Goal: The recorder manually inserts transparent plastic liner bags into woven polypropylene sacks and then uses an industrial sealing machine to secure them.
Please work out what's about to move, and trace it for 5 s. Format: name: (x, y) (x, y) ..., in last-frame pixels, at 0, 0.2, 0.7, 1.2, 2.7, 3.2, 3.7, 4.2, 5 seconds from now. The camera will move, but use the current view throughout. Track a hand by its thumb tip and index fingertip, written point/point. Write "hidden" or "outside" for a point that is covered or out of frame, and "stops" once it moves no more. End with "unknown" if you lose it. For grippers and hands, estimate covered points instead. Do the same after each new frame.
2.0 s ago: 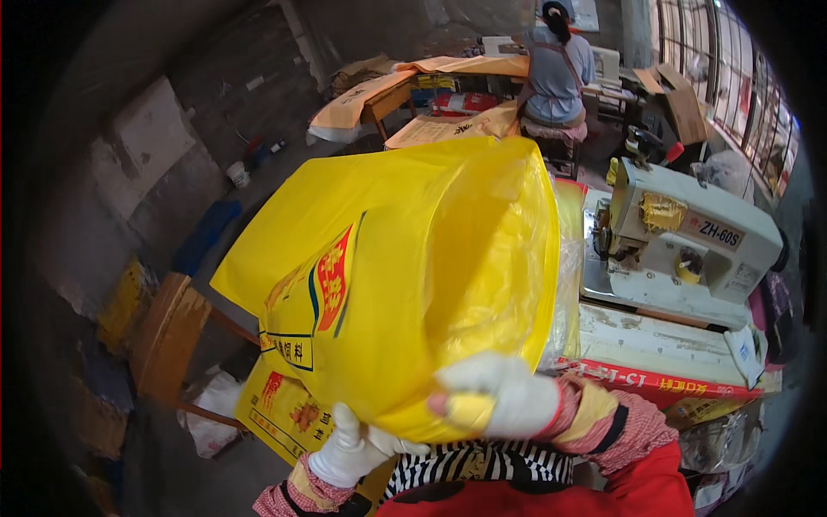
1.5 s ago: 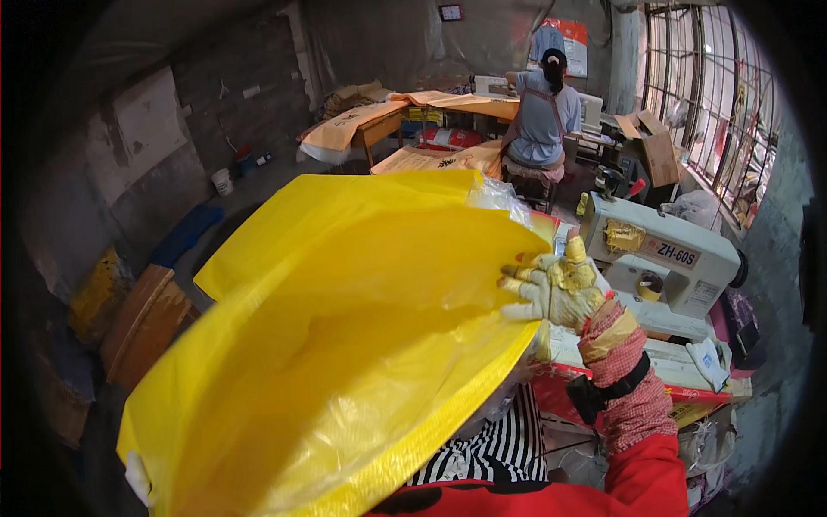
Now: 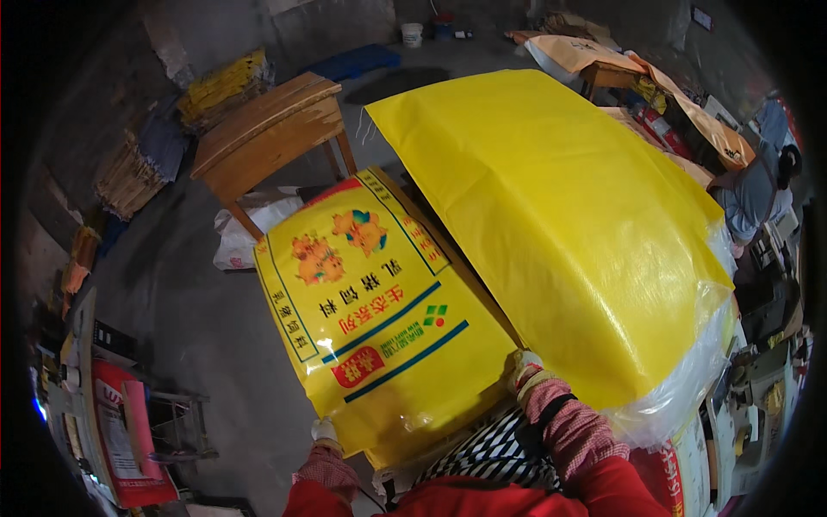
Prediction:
yellow printed woven sack: (375, 317) (384, 325) (377, 321) (386, 325) (426, 343) stops
yellow printed woven sack: (556, 220) (556, 220) (556, 220) (556, 220) (556, 220) (571, 195) (564, 189) (531, 229) (544, 239)
clear plastic liner bag: (685, 368) (685, 368) (685, 368) (685, 368) (671, 362) (668, 335) (651, 352) (643, 346) (650, 321)
left hand: (327, 418)/(327, 420) (344, 427)/(341, 431) (347, 425)/(344, 424) (349, 399)/(345, 400) (667, 370)/(668, 364) (723, 293)/(713, 279) (686, 359)/(677, 355) (731, 311)/(743, 305) (760, 229)/(755, 224)
right hand: (512, 340)/(504, 342) (517, 334)/(512, 337) (486, 354)/(483, 360) (502, 378)/(501, 378) (671, 375)/(658, 382) (567, 431)/(560, 413) (708, 310)/(701, 304) (685, 279)/(679, 268) (618, 338)/(609, 334)

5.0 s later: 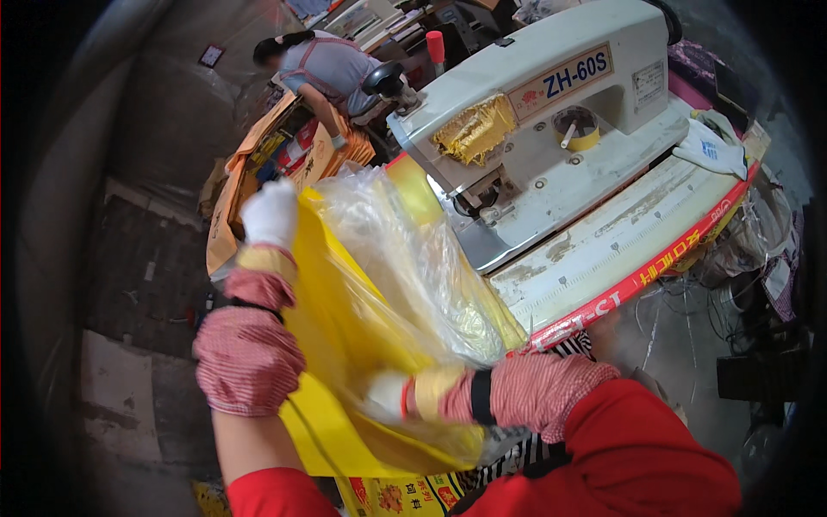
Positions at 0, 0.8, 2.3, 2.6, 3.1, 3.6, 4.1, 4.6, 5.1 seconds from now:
yellow printed woven sack: (355, 362) (378, 331) (467, 362) (460, 363) (406, 344) (369, 274) (345, 304) (361, 300) (352, 288)
clear plastic liner bag: (381, 355) (444, 313) (500, 331) (495, 328) (487, 303) (508, 324) (446, 364) hidden hidden
left hand: (285, 194)/(286, 196) (267, 169)/(265, 168) (448, 213)/(449, 210) (442, 207)/(437, 202) (398, 167)/(396, 150) (548, 441)/(532, 438) outside/(385, 516) (526, 515)/(515, 498) (513, 509)/(503, 496)
right hand: (379, 411)/(383, 406) (504, 303)/(519, 241) (582, 395)/(580, 363) (554, 372)/(561, 350) (476, 263)/(482, 261) (465, 259)/(464, 248) (481, 272)/(478, 261) (486, 262)/(496, 236) (470, 354)/(475, 342)

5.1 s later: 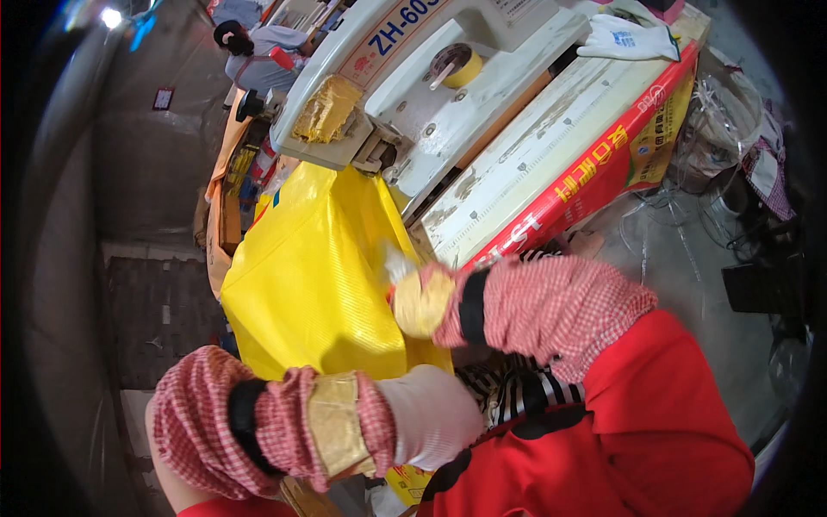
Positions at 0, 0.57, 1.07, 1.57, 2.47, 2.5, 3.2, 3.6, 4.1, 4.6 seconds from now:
yellow printed woven sack: (323, 271) (333, 279) (318, 237) (293, 240) (300, 233) (300, 235) (313, 265) (316, 266) (310, 264) (315, 251)
clear plastic liner bag: hidden hidden hidden hidden hidden hidden (376, 224) (373, 225) (362, 210) (375, 218)
left hand: (443, 453)/(432, 440) (475, 449)/(458, 435) (293, 309)/(275, 291) (426, 367)/(415, 362) (447, 240)/(433, 235) (432, 227)/(419, 223) (423, 276)/(420, 247) (433, 267)/(430, 232) (403, 237)/(391, 212) (385, 231)/(374, 231)
right hand: (404, 305)/(409, 293) (406, 235)/(412, 211) (397, 235)/(399, 218) (395, 236)/(393, 217) (438, 253)/(430, 228) (442, 255)/(434, 230) (429, 251)/(416, 237) (434, 224)/(424, 228) (431, 247)/(423, 238) (409, 261)/(401, 261)

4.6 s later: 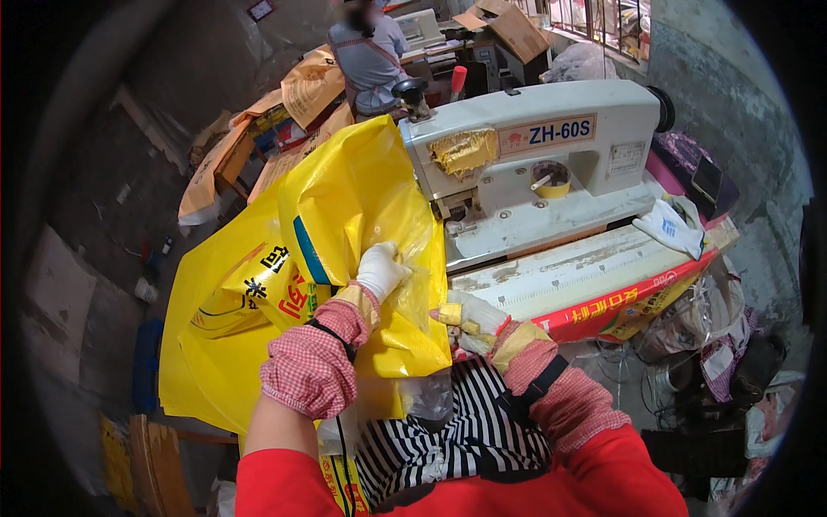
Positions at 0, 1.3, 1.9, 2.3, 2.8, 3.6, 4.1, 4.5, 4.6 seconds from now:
yellow printed woven sack: (342, 246) (338, 252) (312, 200) (295, 202) (258, 342) (238, 437) (278, 505) (313, 486) (312, 484)
clear plastic liner bag: (413, 252) (419, 247) (403, 188) (348, 271) hidden hidden hidden hidden hidden
left hand: (406, 268)/(396, 261) (435, 314)/(442, 300) (416, 257)/(417, 250) (275, 325)/(269, 327) (244, 439)/(287, 411) (166, 492)/(173, 496) outside outside outside
right hand: (434, 306)/(423, 302) (446, 273)/(429, 276) (444, 271)/(444, 287) (399, 272)/(393, 253) (330, 472)/(316, 449) (346, 394)/(330, 389) (319, 427)/(323, 430) (341, 414)/(342, 414) (337, 413)/(338, 413)

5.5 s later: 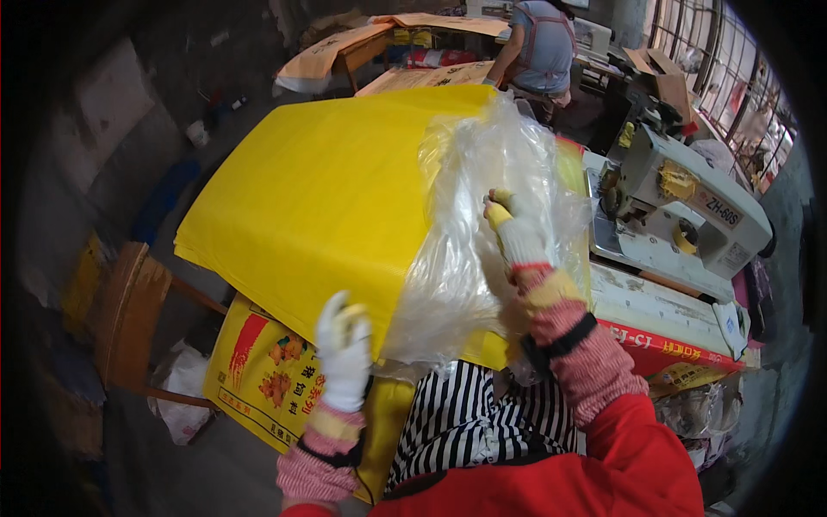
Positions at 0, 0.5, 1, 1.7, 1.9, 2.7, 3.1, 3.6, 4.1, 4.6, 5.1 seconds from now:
yellow printed woven sack: (329, 207) (329, 207) (329, 207) (327, 181) (332, 185) (332, 184) (358, 181) (432, 212) (457, 234) (453, 248) (433, 246)
clear plastic liner bag: (478, 233) (474, 241) (409, 207) (460, 225) (472, 212) (462, 228) (457, 166) (541, 227) (558, 250) (535, 258) (517, 252)
left hand: (362, 324)/(356, 313) (406, 255)/(401, 252) (301, 205)/(297, 213) (399, 242)/(402, 214) (452, 145)/(466, 114) (439, 113)/(441, 109) (499, 3)/(496, 0) (535, 25)/(509, 20) (542, 49)/(523, 42) (547, 62)/(529, 57) (495, 20)/(475, 22)
right hand: (484, 202)/(482, 195) (509, 233)/(513, 240) (390, 397)/(384, 394) (424, 159)/(438, 152) (396, 177)/(417, 156) (420, 182)/(410, 178) (379, 356)/(374, 353) (552, 289)/(560, 269) (616, 258)/(644, 220) (568, 286)/(572, 268) (559, 272)/(560, 261)

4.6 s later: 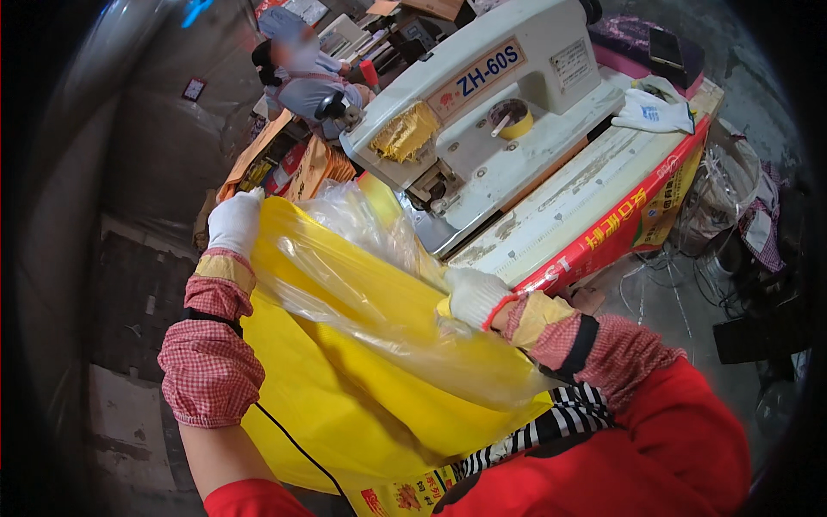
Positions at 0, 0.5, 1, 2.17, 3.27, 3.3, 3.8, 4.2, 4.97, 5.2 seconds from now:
yellow printed woven sack: (388, 330) (371, 341) (442, 306) (389, 275) (406, 233) (402, 235) (395, 298) (414, 304) (379, 253) (374, 263)
clear plastic liner bag: (401, 317) (384, 328) (477, 309) (415, 232) (439, 304) (431, 299) hidden hidden hidden hidden
left hand: (257, 197)/(253, 203) (214, 215)/(213, 226) (390, 207)/(389, 204) (349, 144)/(354, 135) (442, 354)/(408, 345) (430, 389)/(395, 370) (429, 492)/(425, 486) (497, 469)/(466, 452) (421, 403)/(405, 382) (396, 441)/(394, 432)
right hand: (439, 312)/(438, 286) (415, 316)/(419, 297) (516, 358)/(509, 345) (423, 255)/(430, 253) (431, 244)/(433, 241) (432, 245)/(434, 241) (429, 270)/(436, 272) (435, 318)/(428, 298) (433, 269)/(435, 258) (436, 285)/(435, 273)

